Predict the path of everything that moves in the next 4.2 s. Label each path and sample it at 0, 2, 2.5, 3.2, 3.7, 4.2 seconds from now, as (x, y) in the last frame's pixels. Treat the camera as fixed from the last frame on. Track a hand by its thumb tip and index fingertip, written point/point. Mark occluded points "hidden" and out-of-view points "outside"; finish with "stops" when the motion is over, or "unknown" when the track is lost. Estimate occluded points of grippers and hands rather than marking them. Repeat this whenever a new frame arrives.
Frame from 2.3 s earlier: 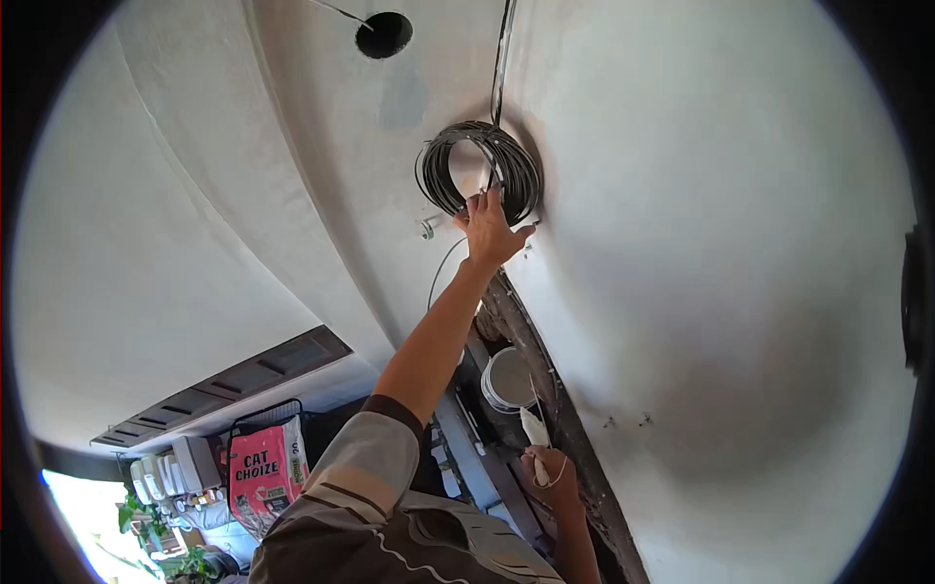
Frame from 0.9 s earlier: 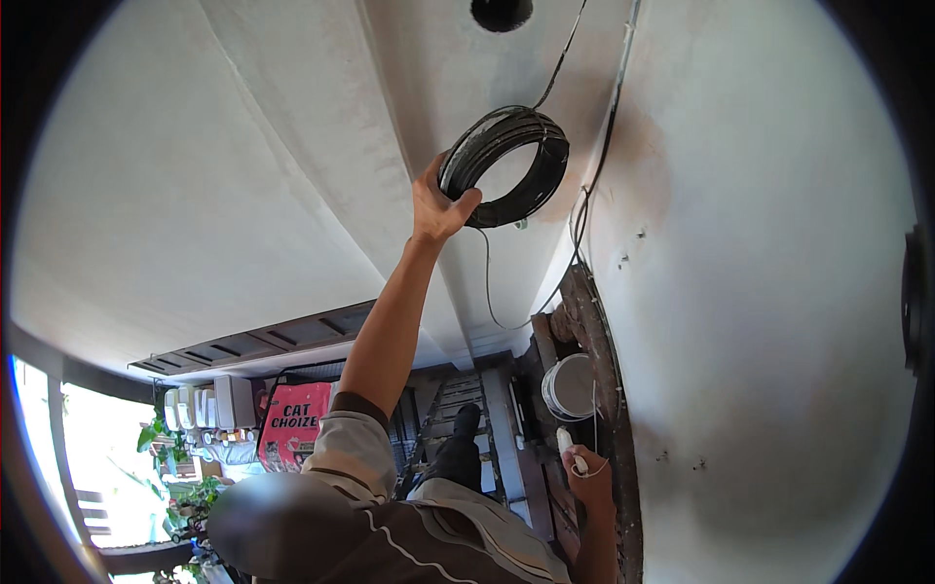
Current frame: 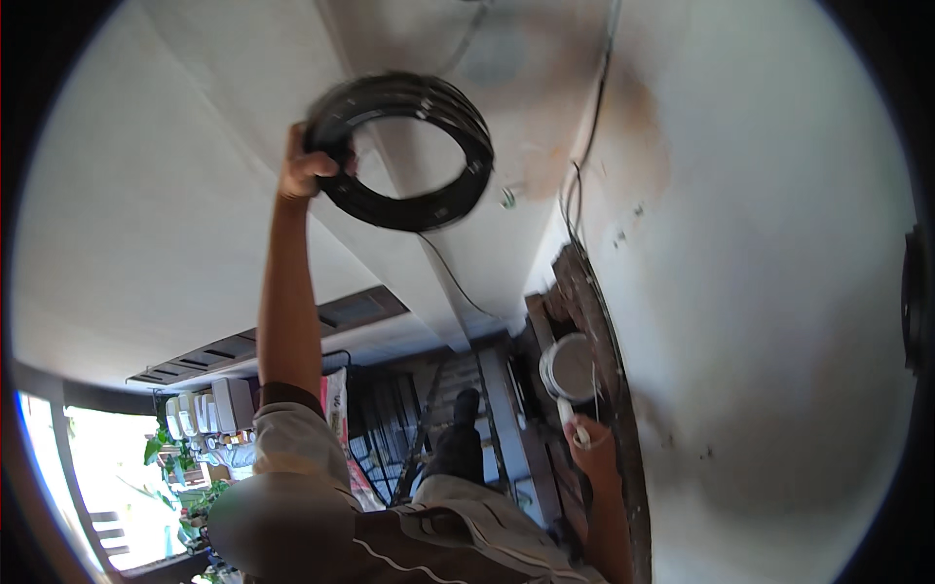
white paintbrush: (570, 419) (574, 368) stops
right hand: (566, 425)/(574, 423) (587, 365)/(579, 371) (600, 366)/(592, 364) (567, 367)/(575, 357) (568, 374)/(579, 367) (593, 363)/(585, 361)

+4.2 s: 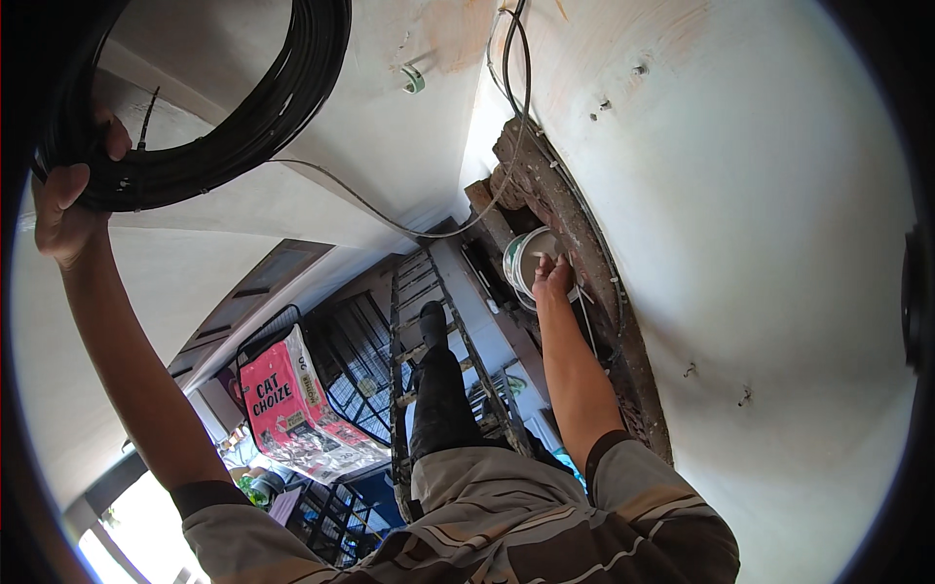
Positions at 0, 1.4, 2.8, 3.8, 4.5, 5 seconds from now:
coil of black cable: (197, 76) (192, 60) (177, 55) (178, 56) (192, 45) (189, 48)
white paintbrush: (545, 258) (543, 308) (537, 25) outside hidden (557, 30)
left hand: (76, 182)/(100, 100) (92, 179)/(116, 97) (98, 160)/(119, 90) (102, 151)/(121, 106) (106, 154)/(132, 77) (106, 157)/(128, 88)
right hand: (564, 255)/(554, 254) (536, 340)/(535, 327) (546, 32)/(569, 25) (549, 1)/(573, 3) unknown

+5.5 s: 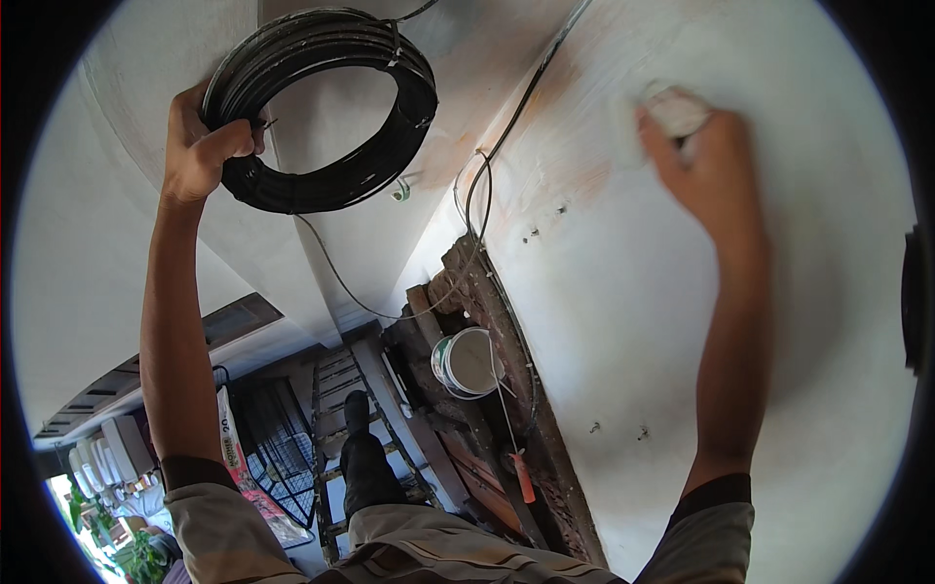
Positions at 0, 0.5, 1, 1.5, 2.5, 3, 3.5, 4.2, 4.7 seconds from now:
white paintbrush: (671, 112) (567, 155) (650, 58) (493, 234) (495, 204) (498, 194) (506, 208) (515, 181) (488, 205)
right hand: (640, 121)/(661, 128) (553, 161)/(567, 155) (623, 67)/(642, 66) (486, 237)/(492, 235) (479, 205)/(488, 208) (484, 189)/(488, 194) (493, 203)/(493, 204) (508, 190)/(508, 187) (480, 207)/(486, 206)

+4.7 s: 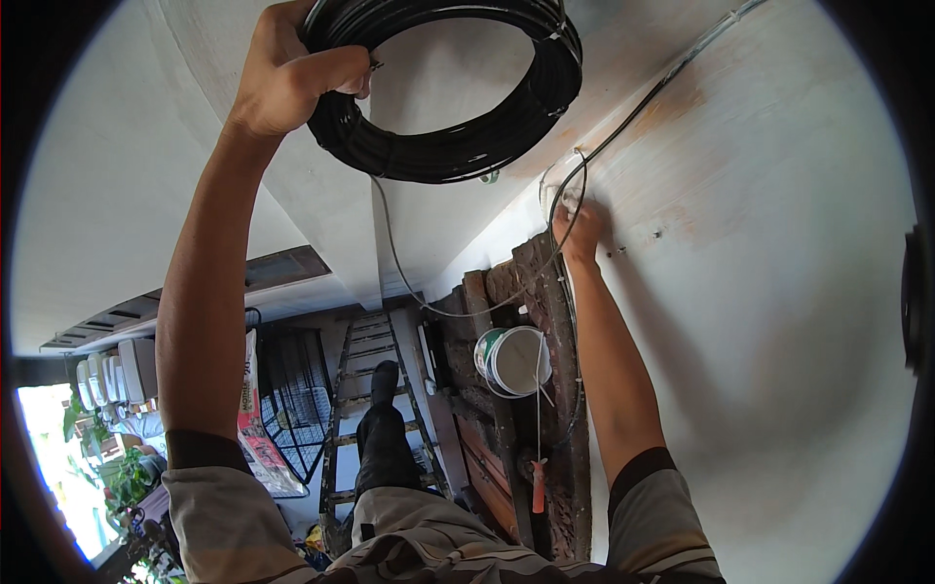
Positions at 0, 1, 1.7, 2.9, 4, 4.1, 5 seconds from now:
white paintbrush: (568, 204) (639, 149) (796, 72) (710, 99) (718, 149) (637, 202) (567, 198)
right hand: (560, 204)/(566, 204) (631, 155)/(630, 155) (793, 72)/(799, 78) (695, 91)/(702, 92) (716, 156)/(714, 155) (648, 207)/(647, 204) (567, 196)/(569, 193)

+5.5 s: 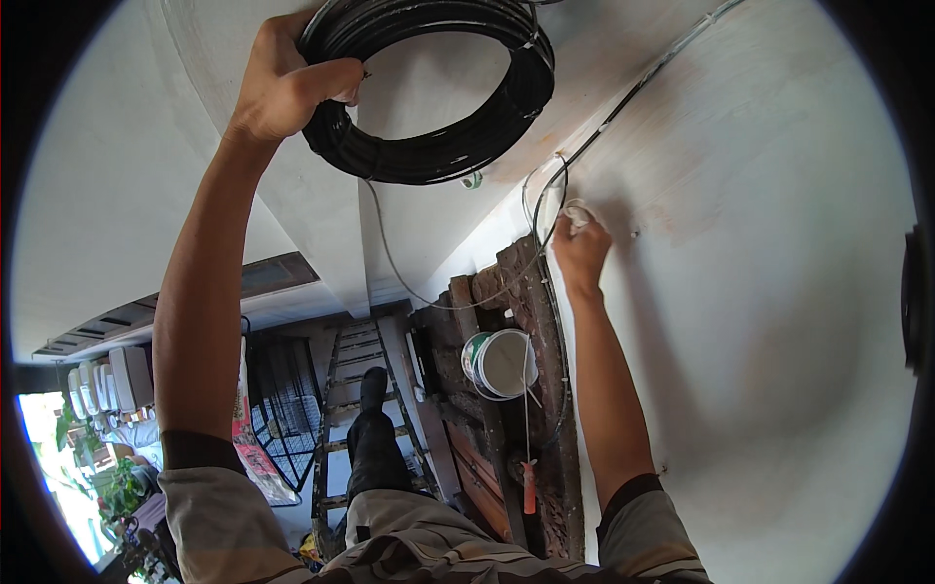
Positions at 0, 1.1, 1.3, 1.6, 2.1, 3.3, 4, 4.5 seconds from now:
white paintbrush: (574, 215) (592, 223) (730, 168) (633, 209) (724, 156) (683, 205) (646, 277) (647, 310)
right hand: (570, 211)/(569, 208) (597, 224)/(601, 217) (720, 174)/(729, 174) (636, 216)/(641, 204) (714, 149)/(726, 154) (693, 195)/(708, 209) (646, 303)/(661, 281) (639, 326)/(651, 323)

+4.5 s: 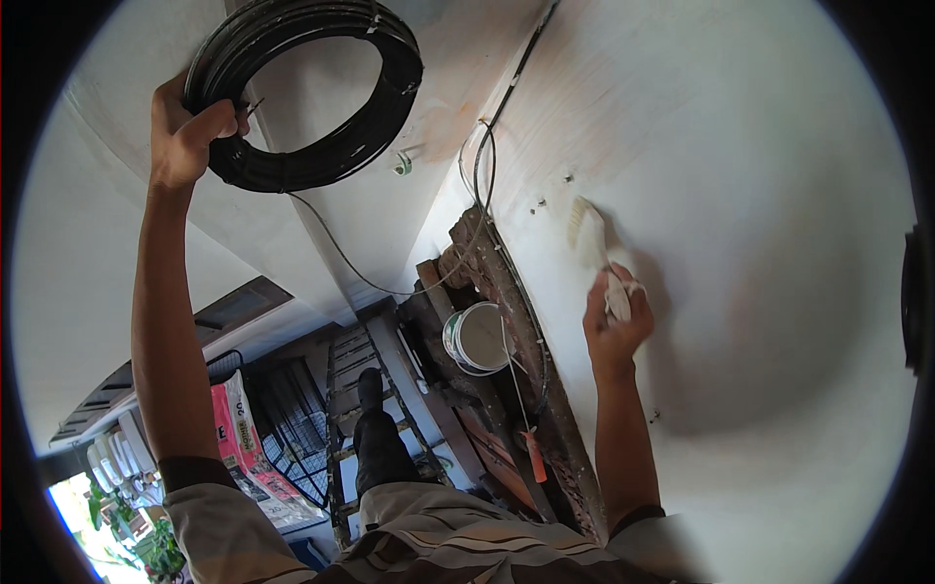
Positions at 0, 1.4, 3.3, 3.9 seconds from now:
white paintbrush: (599, 254) (573, 227) hidden (722, 34)
right hand: (594, 272)/(605, 266) (586, 231)/(599, 209) unknown

